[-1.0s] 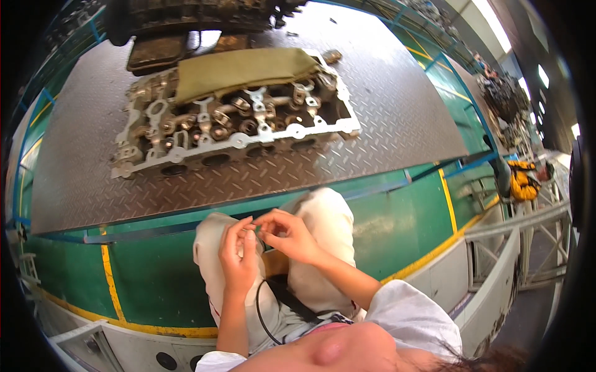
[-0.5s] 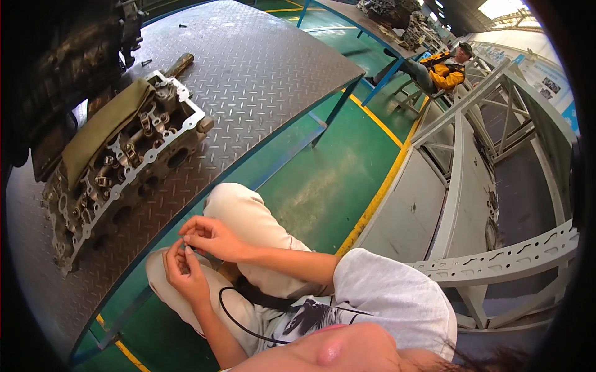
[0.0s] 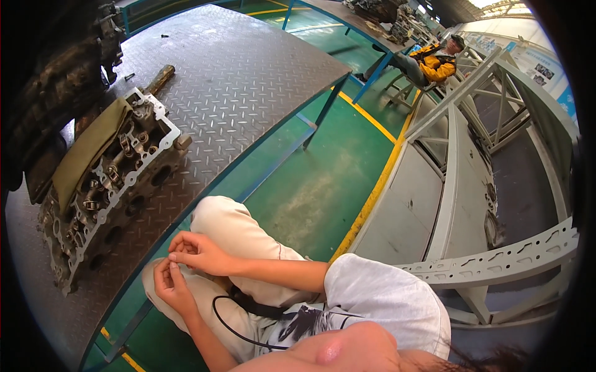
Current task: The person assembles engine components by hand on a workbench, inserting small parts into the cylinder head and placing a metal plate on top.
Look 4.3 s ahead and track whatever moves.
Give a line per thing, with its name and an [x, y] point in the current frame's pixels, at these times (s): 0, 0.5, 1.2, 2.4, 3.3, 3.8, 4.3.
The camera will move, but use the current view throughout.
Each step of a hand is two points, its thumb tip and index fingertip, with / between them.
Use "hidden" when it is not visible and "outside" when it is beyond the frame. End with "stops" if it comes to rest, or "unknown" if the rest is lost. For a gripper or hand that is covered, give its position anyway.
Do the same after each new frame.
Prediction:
metal rocker arm: [114, 174] [114, 174] [114, 174] [116, 170] [115, 166] [112, 159] [115, 160]
left hand: [171, 262]/[171, 257] [175, 265]/[174, 262] [179, 267]/[177, 267] [93, 203]/[89, 200] [85, 193]/[82, 193] [118, 226]/[117, 219] [104, 189]/[96, 178]
right hand: [173, 255]/[173, 253] [176, 261]/[179, 257] [181, 266]/[182, 261] [123, 174]/[117, 160] [123, 178]/[117, 161] [120, 156]/[110, 149] [120, 162]/[112, 153]

